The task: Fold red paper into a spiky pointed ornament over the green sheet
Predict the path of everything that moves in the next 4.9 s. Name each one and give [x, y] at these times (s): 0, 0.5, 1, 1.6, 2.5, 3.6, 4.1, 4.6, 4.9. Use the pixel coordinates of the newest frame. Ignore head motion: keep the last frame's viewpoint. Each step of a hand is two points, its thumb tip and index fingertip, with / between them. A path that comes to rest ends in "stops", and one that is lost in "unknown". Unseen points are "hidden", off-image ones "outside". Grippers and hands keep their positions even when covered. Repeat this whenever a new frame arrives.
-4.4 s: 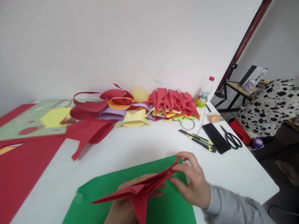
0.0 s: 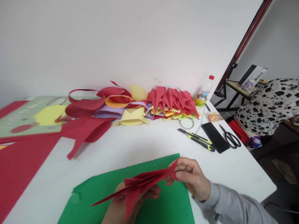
red folded paper ornament: [138, 184] [139, 186] [139, 186] [139, 176] [140, 176] [142, 174] [148, 192] [149, 181] [150, 177]
left hand: [152, 182]/[154, 185] [153, 181]/[153, 190] [153, 179]/[155, 188] [154, 177]/[154, 179] stops
right hand: [175, 175]/[169, 170] [174, 173]/[170, 169] [178, 172]/[176, 159] [169, 176]/[167, 167] [169, 175]/[167, 167] [172, 170]/[168, 165] [167, 192]/[161, 184] [165, 191]/[163, 175] [166, 185]/[163, 173]

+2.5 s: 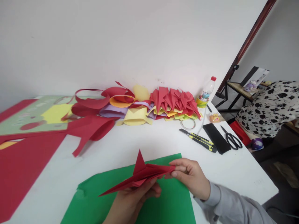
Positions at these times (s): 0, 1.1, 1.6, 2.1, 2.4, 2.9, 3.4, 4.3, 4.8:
red folded paper ornament: [143, 174] [145, 173] [151, 190] [152, 180] [153, 176] [153, 176] [150, 173] stops
right hand: [171, 174]/[169, 166] [174, 169]/[170, 165] [169, 191]/[164, 183] [167, 190]/[165, 174] [168, 184]/[166, 172] [166, 189]/[167, 169] [173, 179]/[172, 165] [173, 178]/[171, 169] [172, 178]/[172, 165]

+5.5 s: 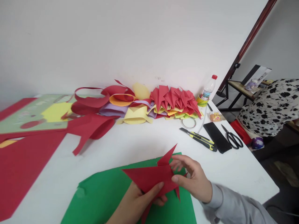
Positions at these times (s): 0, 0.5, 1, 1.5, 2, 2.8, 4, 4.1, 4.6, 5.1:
red folded paper ornament: [157, 178] [167, 173] [164, 176] [164, 175] [157, 174] [146, 170] [144, 168] [145, 169] [144, 170] [145, 184]
left hand: [166, 180]/[165, 186] [159, 175]/[161, 180] [165, 176]/[165, 176] [158, 169]/[156, 180] [165, 179]/[166, 182] [155, 171]/[154, 167] [154, 169]/[153, 166] [154, 169]/[153, 166] [154, 172]/[152, 170] [154, 188]/[156, 187]
right hand: [172, 179]/[171, 158] [174, 170]/[179, 171] [168, 181]/[162, 180] [166, 177]/[166, 178] [166, 180]/[164, 175] [171, 171]/[172, 164] [167, 176]/[171, 173] [169, 174]/[171, 173] [175, 164]/[171, 169] [173, 186]/[174, 179]

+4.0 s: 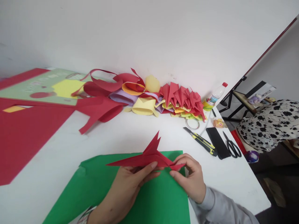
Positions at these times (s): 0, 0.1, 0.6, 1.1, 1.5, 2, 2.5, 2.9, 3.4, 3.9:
red folded paper ornament: [149, 159] [149, 160] [150, 161] [149, 175] [145, 170] [148, 161] [158, 164] [159, 166] [162, 165] [158, 159]
left hand: [160, 161]/[157, 159] [159, 161]/[158, 159] [159, 164]/[157, 162] [158, 179]/[159, 179] [157, 169]/[158, 165] [158, 163]/[156, 161] [166, 170]/[164, 167] [159, 170]/[161, 166] [163, 171]/[166, 161] [161, 161]/[160, 155]
right hand: [170, 171]/[173, 169] [171, 169]/[173, 169] [179, 161]/[174, 166] [175, 182]/[175, 175] [173, 171]/[174, 171] [176, 164]/[175, 161] [174, 170]/[172, 167] [169, 179]/[169, 168] [173, 168]/[173, 166] [171, 181]/[170, 161]

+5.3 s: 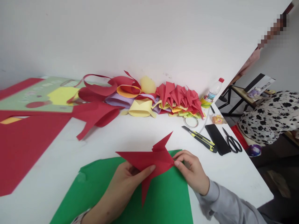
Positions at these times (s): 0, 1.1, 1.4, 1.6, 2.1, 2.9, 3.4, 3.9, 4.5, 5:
red folded paper ornament: [152, 162] [151, 162] [157, 172] [161, 166] [163, 166] [159, 161] [157, 161] [153, 164] [155, 158] [163, 168]
left hand: [158, 163]/[156, 162] [159, 163]/[156, 160] [165, 171]/[163, 166] [166, 175]/[165, 160] [166, 171]/[170, 160] [161, 165]/[165, 155] [160, 163]/[162, 156] [159, 165]/[160, 158] [158, 164]/[159, 154] [168, 177]/[169, 165]
right hand: [174, 161]/[174, 168] [170, 172]/[170, 167] [165, 173]/[169, 173] [171, 162]/[174, 171] [174, 159]/[173, 170] [170, 180]/[168, 169] [175, 174]/[165, 168] [174, 171]/[165, 171] [176, 162]/[169, 166] [173, 163]/[172, 169]

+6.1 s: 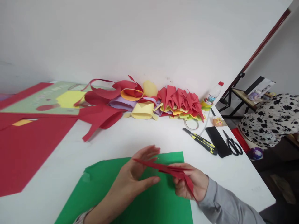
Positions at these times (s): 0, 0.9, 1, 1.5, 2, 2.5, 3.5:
red folded paper ornament: [171, 170] [165, 175] [165, 175] [156, 165] [155, 164] [160, 168] [162, 168]
left hand: [160, 175]/[154, 153] [166, 173]/[166, 168] [168, 180]/[168, 170] [160, 167]/[158, 161] [159, 167]/[158, 160] [153, 163]/[155, 144] [160, 188]/[167, 185]
right hand: [174, 169]/[167, 169] [173, 173]/[169, 172] [173, 172]/[170, 173] [176, 174]/[176, 162] [179, 170]/[174, 171] [165, 173]/[176, 161] [167, 187]/[165, 184]

